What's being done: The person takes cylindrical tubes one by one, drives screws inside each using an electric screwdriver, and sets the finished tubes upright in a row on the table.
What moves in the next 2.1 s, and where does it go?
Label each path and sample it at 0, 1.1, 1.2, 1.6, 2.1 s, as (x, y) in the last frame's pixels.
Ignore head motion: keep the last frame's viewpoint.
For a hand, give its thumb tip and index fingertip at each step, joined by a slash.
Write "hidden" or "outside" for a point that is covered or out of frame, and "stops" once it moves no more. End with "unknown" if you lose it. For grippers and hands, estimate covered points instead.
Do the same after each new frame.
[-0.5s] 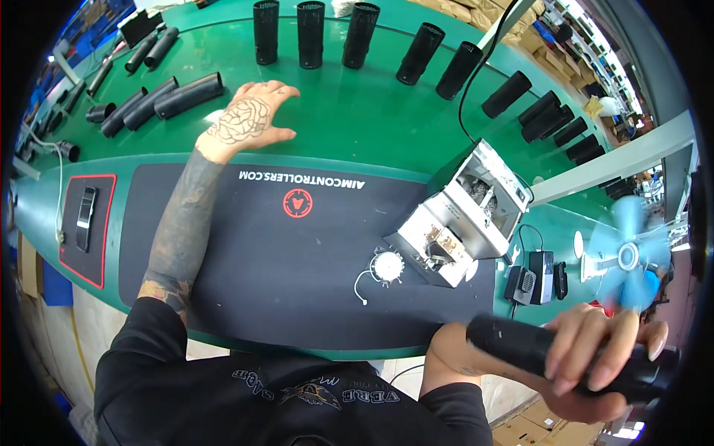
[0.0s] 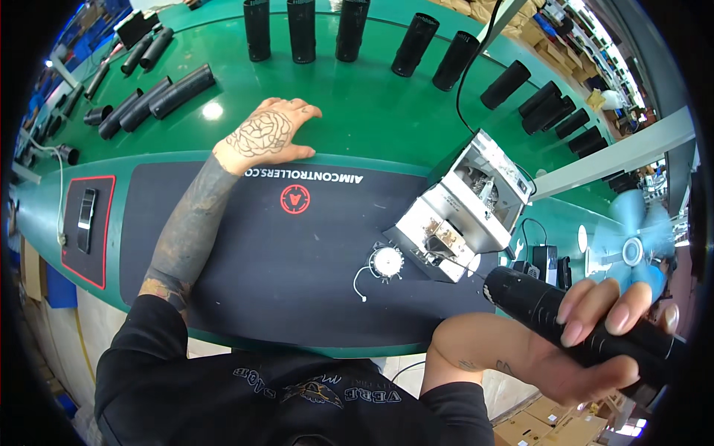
black electric screwdriver: (580, 326) (573, 330) (580, 351) hidden hidden
black cylindrical tube: (302, 30) (302, 30) (302, 30) (302, 30) (324, 57)
left hand: (305, 146)/(316, 115) (299, 137)/(308, 97) (300, 113)/(297, 67) (294, 27)/(262, 18) (356, 80)/(340, 61)
right hand: (611, 401)/(656, 321) (643, 381)/(675, 289) unknown

